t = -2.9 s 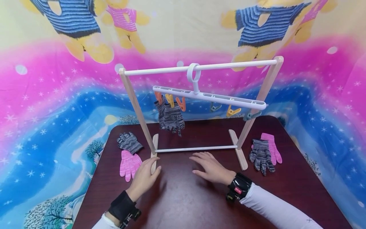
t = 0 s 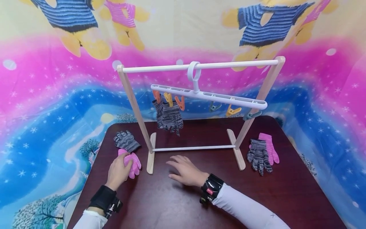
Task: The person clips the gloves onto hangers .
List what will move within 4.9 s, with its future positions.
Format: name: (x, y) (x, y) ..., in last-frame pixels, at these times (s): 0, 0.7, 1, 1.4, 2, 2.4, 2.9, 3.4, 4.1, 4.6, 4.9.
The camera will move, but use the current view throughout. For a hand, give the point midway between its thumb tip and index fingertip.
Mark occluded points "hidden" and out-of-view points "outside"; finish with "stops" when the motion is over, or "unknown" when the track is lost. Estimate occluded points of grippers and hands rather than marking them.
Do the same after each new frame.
pink knit glove: (131, 162) (131, 162) (131, 162) (130, 163) (128, 164) (127, 164) (123, 162) (120, 157) (124, 155) (130, 155) (135, 155)
left hand: (131, 157) (122, 154) (121, 154) (122, 158) (123, 162) (120, 162) (117, 156) (115, 152) (119, 151) (124, 152) (130, 152)
right hand: (169, 170) (166, 172) (165, 171) (161, 172) (161, 173) (161, 172) (162, 172) (165, 170) (167, 169) (170, 166) (173, 165)

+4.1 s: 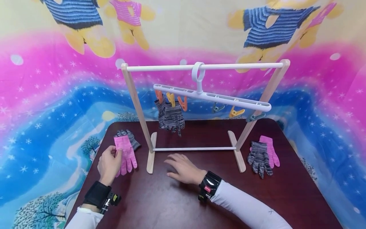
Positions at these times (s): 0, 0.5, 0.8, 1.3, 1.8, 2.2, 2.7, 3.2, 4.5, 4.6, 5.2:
pink knit glove: (125, 153) (132, 154) (137, 155) (146, 155) (155, 153) (162, 151) (167, 148) (173, 143) (178, 139) (178, 138) (179, 136)
left hand: (120, 150) (125, 150) (131, 151) (142, 151) (152, 149) (159, 147) (165, 144) (169, 140) (175, 134) (175, 134) (176, 131)
right hand: (167, 168) (170, 166) (173, 165) (178, 165) (184, 162) (189, 158) (196, 154) (199, 145) (189, 107) (187, 105) (180, 102)

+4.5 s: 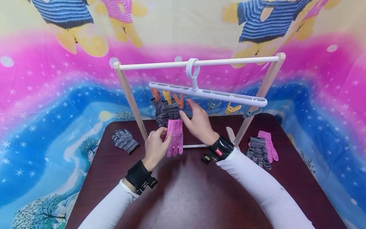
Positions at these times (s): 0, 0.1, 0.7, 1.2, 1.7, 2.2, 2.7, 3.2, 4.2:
left hand: (172, 133) (172, 132) (173, 129) (172, 129) (172, 130) (172, 130) (172, 128) (171, 126) (170, 122)
right hand: (185, 105) (184, 103) (176, 100) (174, 98) (173, 98) (171, 96) (169, 98) (170, 99) (172, 100)

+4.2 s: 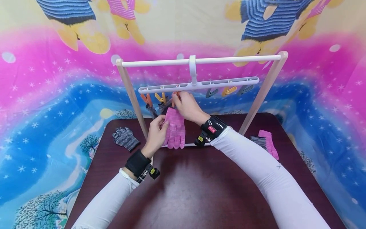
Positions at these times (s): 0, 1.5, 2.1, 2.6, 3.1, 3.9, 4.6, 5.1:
left hand: (171, 120) (170, 116) (169, 114) (169, 112) (170, 113) (170, 113) (171, 113) (174, 115)

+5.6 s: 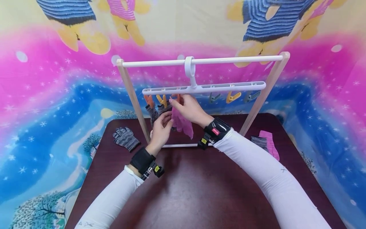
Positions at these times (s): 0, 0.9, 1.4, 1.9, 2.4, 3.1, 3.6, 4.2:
left hand: (174, 115) (172, 115) (169, 118) (168, 120) (169, 123) (168, 127) (169, 129) (170, 135)
right hand: (172, 98) (177, 100) (180, 102) (184, 105) (189, 109) (194, 116) (197, 120) (201, 130)

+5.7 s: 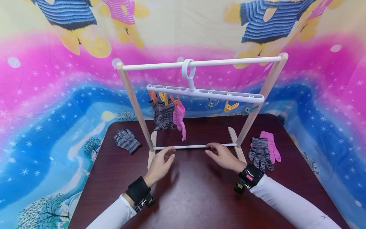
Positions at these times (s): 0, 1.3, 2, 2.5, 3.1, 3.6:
left hand: (177, 152) (188, 154) (194, 157) (200, 159) (204, 160) (207, 161)
right hand: (208, 149) (225, 153) (241, 152) (250, 151) (262, 147) (266, 146)

